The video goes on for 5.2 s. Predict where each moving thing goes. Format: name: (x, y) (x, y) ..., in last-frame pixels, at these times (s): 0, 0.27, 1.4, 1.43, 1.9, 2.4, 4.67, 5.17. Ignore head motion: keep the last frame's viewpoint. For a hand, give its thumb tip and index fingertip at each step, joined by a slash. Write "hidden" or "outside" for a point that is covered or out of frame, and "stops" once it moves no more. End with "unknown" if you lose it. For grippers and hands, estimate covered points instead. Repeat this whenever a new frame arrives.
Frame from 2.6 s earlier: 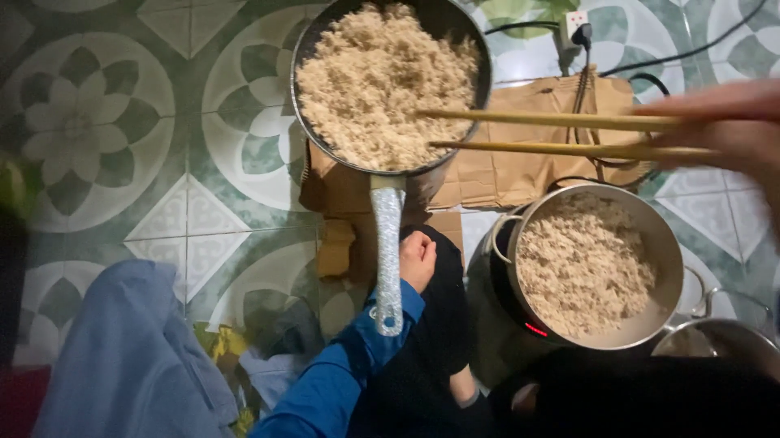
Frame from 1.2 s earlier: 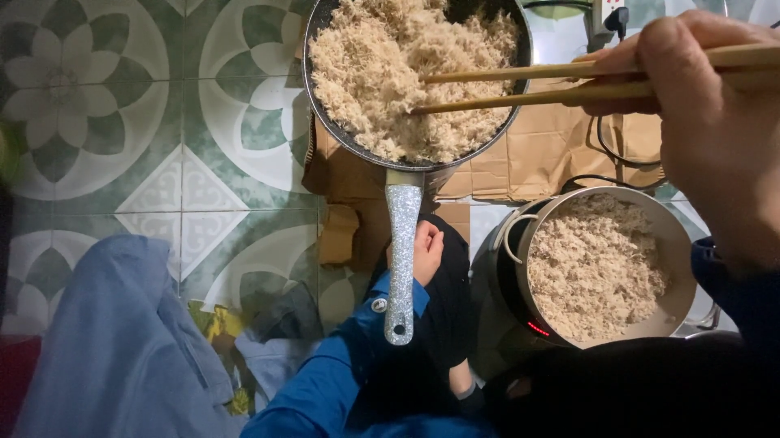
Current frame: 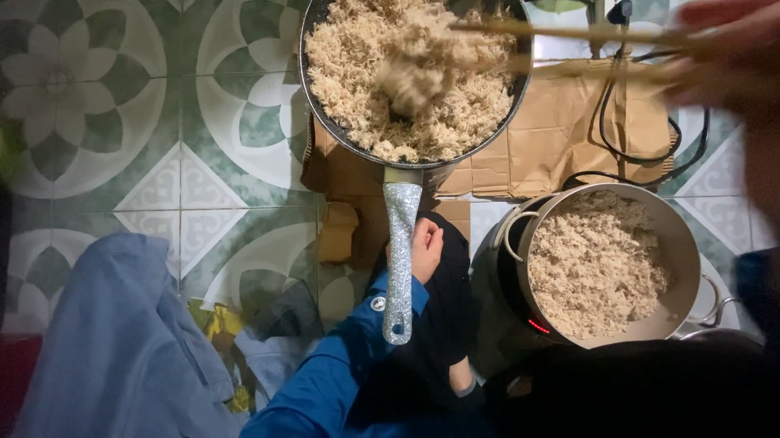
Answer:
pair of long wooden chopsticks: (622, 52) (611, 99) (630, 34) (611, 40) (624, 77) (628, 69) hidden (632, 62)
right hand: (723, 40)/(662, 53) (629, 73)/(586, 92) (697, 39)/(691, 28) (661, 52)/(672, 43) (636, 59)/(606, 63) (703, 0)/(664, 34) unknown

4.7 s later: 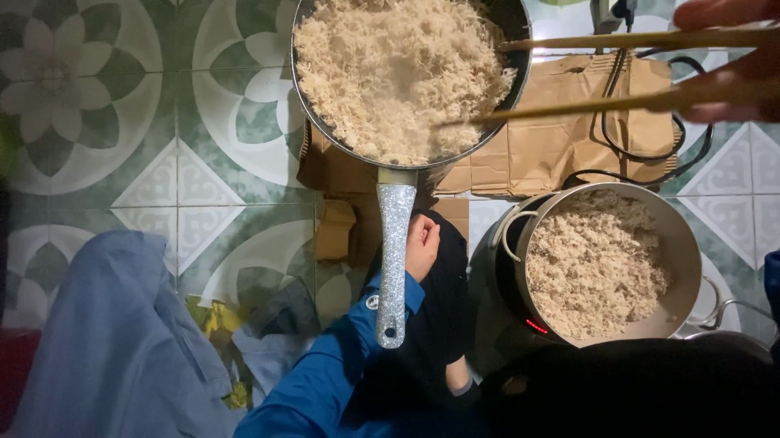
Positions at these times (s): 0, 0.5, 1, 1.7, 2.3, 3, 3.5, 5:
pair of long wooden chopsticks: hidden (643, 52) (640, 43) (634, 23) (587, 116) (596, 106) (602, 71) (556, 62)

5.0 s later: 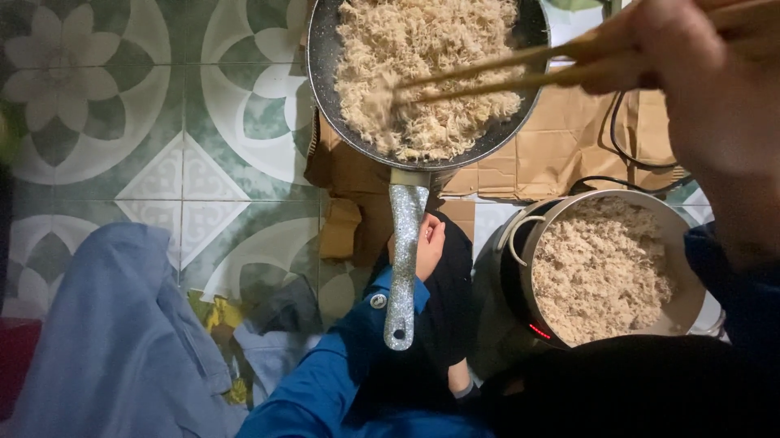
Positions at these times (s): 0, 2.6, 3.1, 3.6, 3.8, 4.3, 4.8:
pair of long wooden chopsticks: (579, 63) (581, 83) (570, 60) (614, 50) (599, 69) (678, 57) (721, 177)
right hand: (638, 8)/(591, 36) (608, 56)/(577, 69) (596, 76)/(588, 59) (649, 65)/outside (674, 35)/(654, 49) (755, 49)/(726, 19) (667, 160)/(653, 144)

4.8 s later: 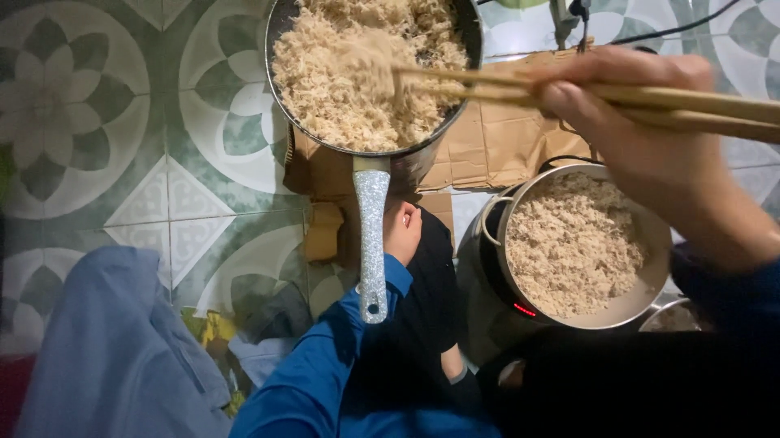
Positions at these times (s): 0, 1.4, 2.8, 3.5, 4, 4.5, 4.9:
pair of long wooden chopsticks: (585, 97) (700, 346) (764, 341) (734, 382) (766, 385) (747, 371) (662, 334)
left hand: (417, 210)/(415, 219) (437, 226)/(430, 231) (430, 223)/(425, 227) stops
right hand: (545, 91)/(534, 80) (684, 340)/(675, 321) (745, 319)/(735, 311) (688, 351)/(671, 339) (746, 360)/(729, 337) (760, 351)/(736, 351) (640, 310)/(634, 303)

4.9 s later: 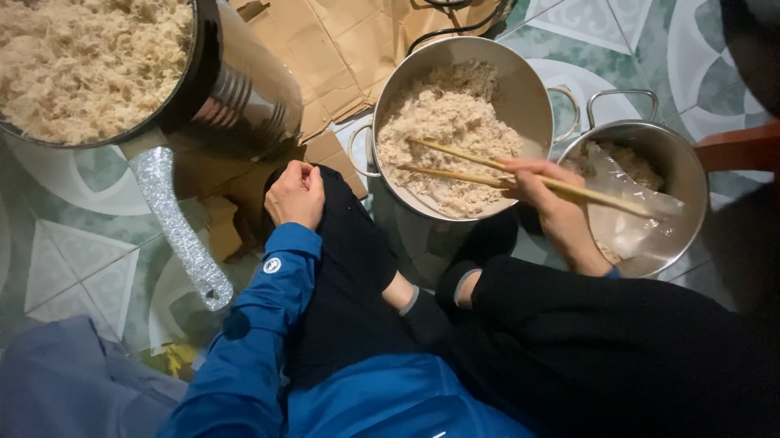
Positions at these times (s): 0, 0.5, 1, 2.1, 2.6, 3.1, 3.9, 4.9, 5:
pair of long wooden chopsticks: (536, 183) (628, 170) (591, 167) (595, 164) (580, 195) (548, 163) (599, 154) (594, 148) (618, 140)
right hand: (510, 168)/(505, 164) (637, 155)/(624, 149) (591, 146)/(579, 148) (574, 143)/(565, 136) (540, 186)/(528, 181) (540, 137)/(529, 128) (569, 139)/(559, 135) (561, 136)/(554, 131) (593, 119)/(586, 115)

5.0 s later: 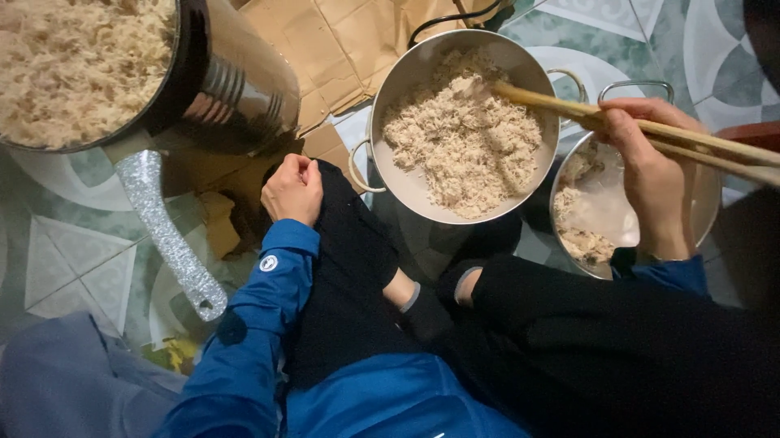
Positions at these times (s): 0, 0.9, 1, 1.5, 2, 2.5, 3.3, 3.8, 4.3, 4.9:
pair of long wooden chopsticks: (634, 130) (612, 176) (619, 151) (609, 178) (617, 172) (614, 184) (608, 178) (603, 194) (607, 185) (612, 193)
right hand: (608, 108)/(600, 103) (565, 166)/(554, 160) (606, 134)/(596, 135) (577, 167)/(561, 159) (584, 158)/(577, 153) (564, 172)/(555, 160) (567, 158)/(555, 152) (551, 179)/(539, 167) (556, 175)/(547, 170) (565, 171)/(552, 173)

